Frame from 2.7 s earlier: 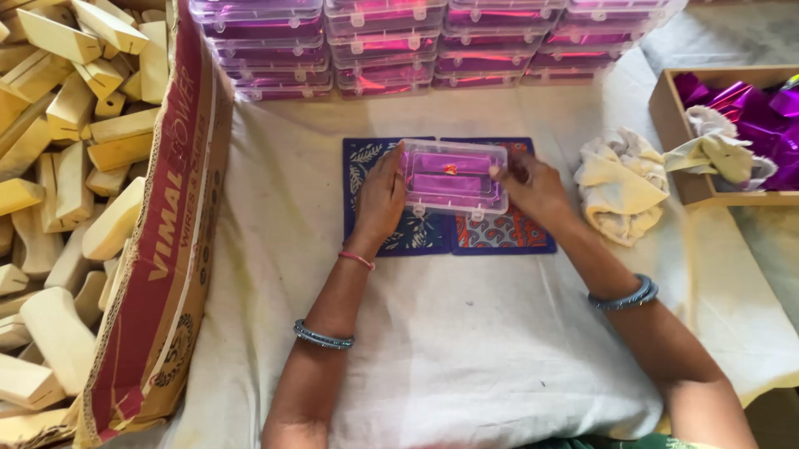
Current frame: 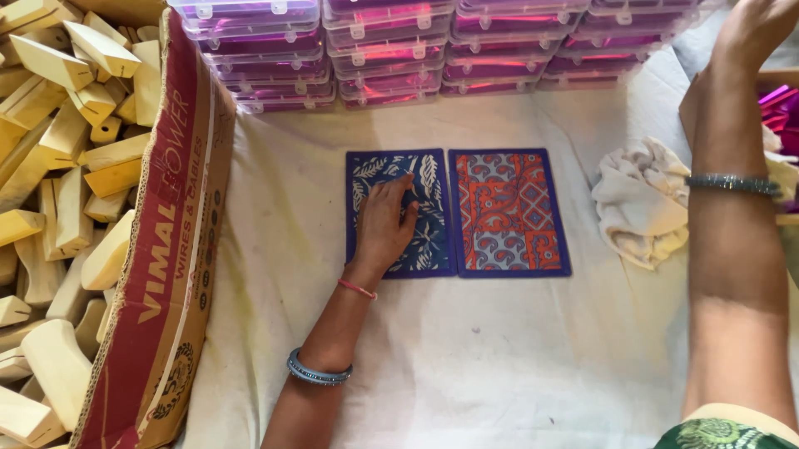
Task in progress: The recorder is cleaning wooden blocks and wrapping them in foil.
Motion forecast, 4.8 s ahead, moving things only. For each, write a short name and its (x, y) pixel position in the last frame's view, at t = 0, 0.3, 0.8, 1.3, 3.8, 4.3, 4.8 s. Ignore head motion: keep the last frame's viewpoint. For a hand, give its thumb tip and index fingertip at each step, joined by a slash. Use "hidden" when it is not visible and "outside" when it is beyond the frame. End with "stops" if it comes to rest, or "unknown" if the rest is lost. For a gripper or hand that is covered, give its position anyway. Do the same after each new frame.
white wiping cloth: (642, 202) (639, 212) (611, 188) (582, 183) (586, 172) (581, 176) (587, 182)
left hand: (412, 203)/(409, 175) (416, 205)/(414, 176) (419, 209)/(419, 189) (422, 213)/(422, 191) unknown

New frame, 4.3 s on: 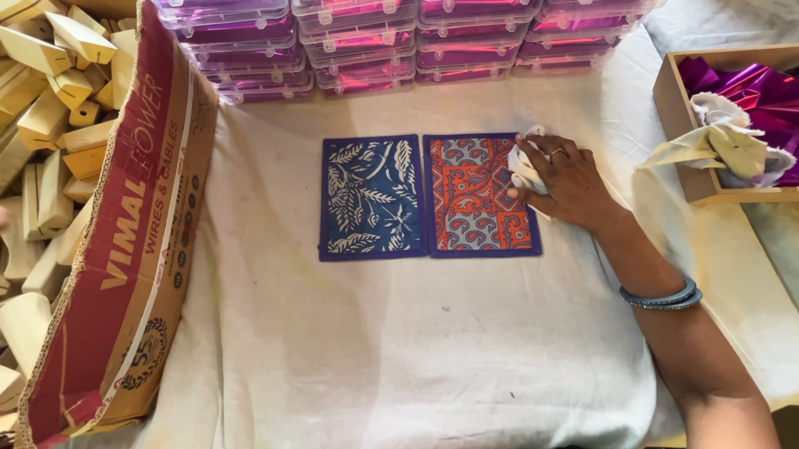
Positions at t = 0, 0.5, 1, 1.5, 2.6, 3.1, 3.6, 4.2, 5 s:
white wiping cloth: (527, 165) (531, 169) (544, 159) (439, 154) (436, 181) (445, 160) (464, 147) (434, 167) (448, 173)
pale wooden block: hidden hidden (449, 173) (436, 178) (431, 148) (438, 152) (451, 177) (425, 150) (416, 153)
right hand: (513, 193)/(522, 142) (523, 172)/(522, 153) (533, 166)/(534, 148) (435, 158)/(435, 135) (432, 195)/(420, 169) (441, 177)/(438, 148) (460, 164)/(453, 132) (435, 208)/(417, 171) (423, 183)/(436, 155)

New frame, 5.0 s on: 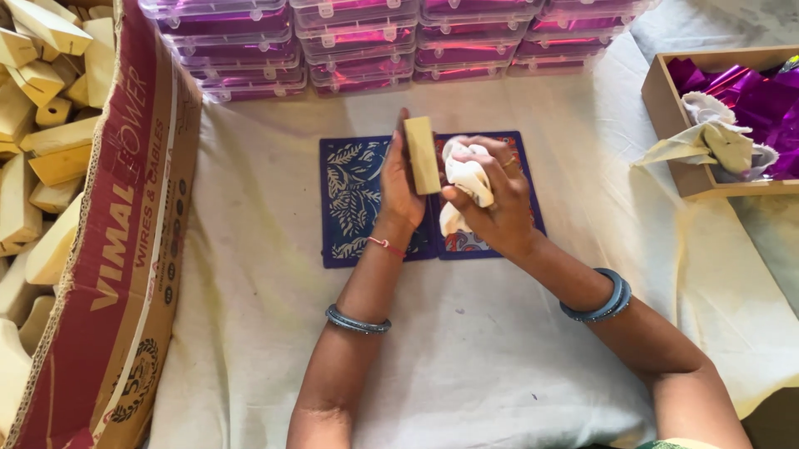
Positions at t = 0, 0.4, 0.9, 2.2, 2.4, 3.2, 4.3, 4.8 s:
white wiping cloth: (466, 178) (463, 154) (435, 190) (447, 177) (480, 156) (447, 200) (459, 166) (496, 170)
pale wooden block: (422, 156) (456, 191) (426, 155) (435, 189) (455, 184) (436, 157) (441, 188) (455, 186)
left hand: (395, 133)/(407, 108) (421, 139)/(471, 135) (382, 137)/(421, 119) (404, 134)/(453, 127) (424, 139)/(466, 136) (400, 135)/(430, 115) (411, 136)/(460, 130) (455, 148)/(465, 159)
right hand: (440, 188)/(454, 160) (460, 176)/(454, 138) (442, 218)/(419, 183) (449, 202)/(435, 167) (474, 165)/(471, 132) (441, 209)/(436, 181) (454, 188)/(443, 163) (483, 139)/(474, 143)

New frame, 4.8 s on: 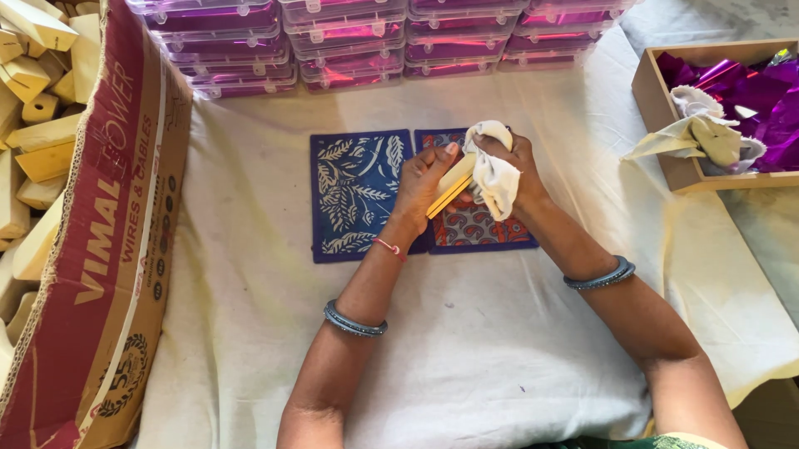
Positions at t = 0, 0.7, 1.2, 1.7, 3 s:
white wiping cloth: (493, 168) (440, 180) (467, 164) (436, 191) (471, 171)
pale wooden block: (452, 185) (439, 153) (434, 162) (415, 150) (446, 157)
left hand: (452, 147)/(462, 158) (396, 134)/(442, 126) (424, 143)/(435, 124) (410, 143)/(405, 118) (416, 138)/(445, 127)
right hand: (480, 137)/(471, 141) (444, 198)/(431, 168) (462, 169)/(460, 140) (440, 218)/(415, 191) (468, 184)/(465, 152)

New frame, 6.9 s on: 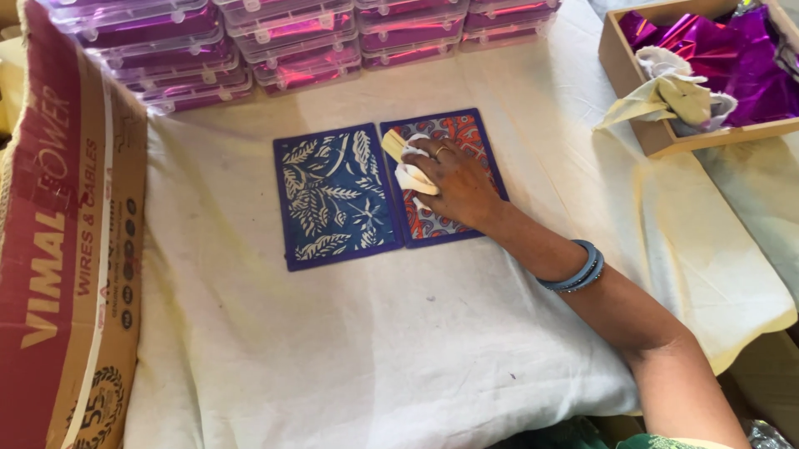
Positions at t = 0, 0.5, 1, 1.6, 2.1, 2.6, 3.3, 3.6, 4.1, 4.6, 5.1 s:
white wiping cloth: (415, 170) (412, 171) (404, 173) (443, 149) (440, 154) (397, 206) (471, 148) (470, 156) (449, 153) (416, 187) (408, 201)
pale wooden block: (397, 146) (393, 148) (388, 148) (398, 127) (396, 167) (394, 158) (432, 172) (429, 172) (415, 149) (416, 140) (419, 143)
right hand: (418, 197)/(405, 161) (416, 197)/(402, 161) (400, 191)/(400, 152) (423, 155)/(427, 131) (435, 145)/(435, 127) (407, 231)/(383, 197) (458, 121)/(455, 118) (463, 123)/(452, 127) (453, 124)/(460, 103) (420, 190)/(402, 158) (414, 203)/(399, 171)

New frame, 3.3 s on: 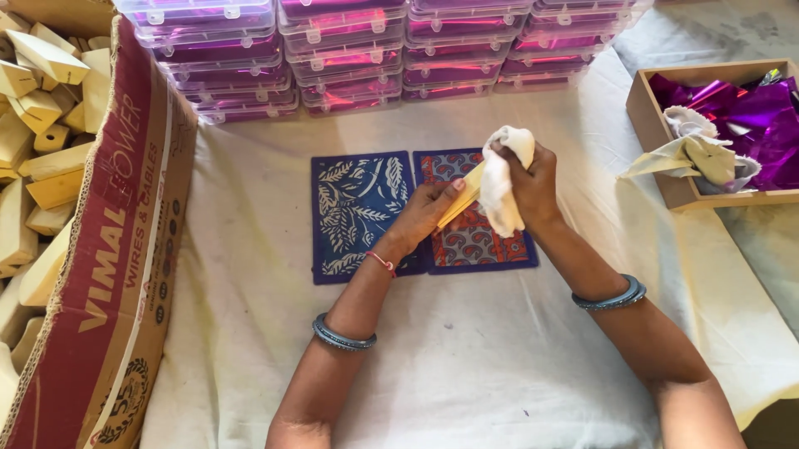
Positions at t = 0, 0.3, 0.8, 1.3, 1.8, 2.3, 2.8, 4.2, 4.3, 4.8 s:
white wiping cloth: (503, 177) (501, 184) (482, 181) (447, 209) (438, 221) (485, 182) (465, 206) (489, 186) (493, 181) (434, 218)
pale wooden block: (462, 196) (460, 196) (448, 173) (450, 164) (452, 167) (447, 184) (438, 162) (455, 207) (451, 200) (432, 176)
left hand: (459, 179)/(470, 207) (456, 176)/(467, 210) (433, 160)/(455, 179) (429, 163)/(448, 168) (432, 164)/(451, 176) (432, 160)/(443, 176) (429, 156)/(435, 154) (469, 185)/(483, 181) (461, 178)/(478, 181) (408, 152)/(437, 143)
right hand: (493, 151)/(491, 148) (498, 153)/(486, 156) (490, 154)/(499, 135) (450, 212)/(438, 180) (443, 224)/(433, 192) (477, 163)/(485, 140) (465, 175)/(471, 165) (483, 171)/(477, 147) (492, 156)/(486, 144) (434, 222)/(428, 175)

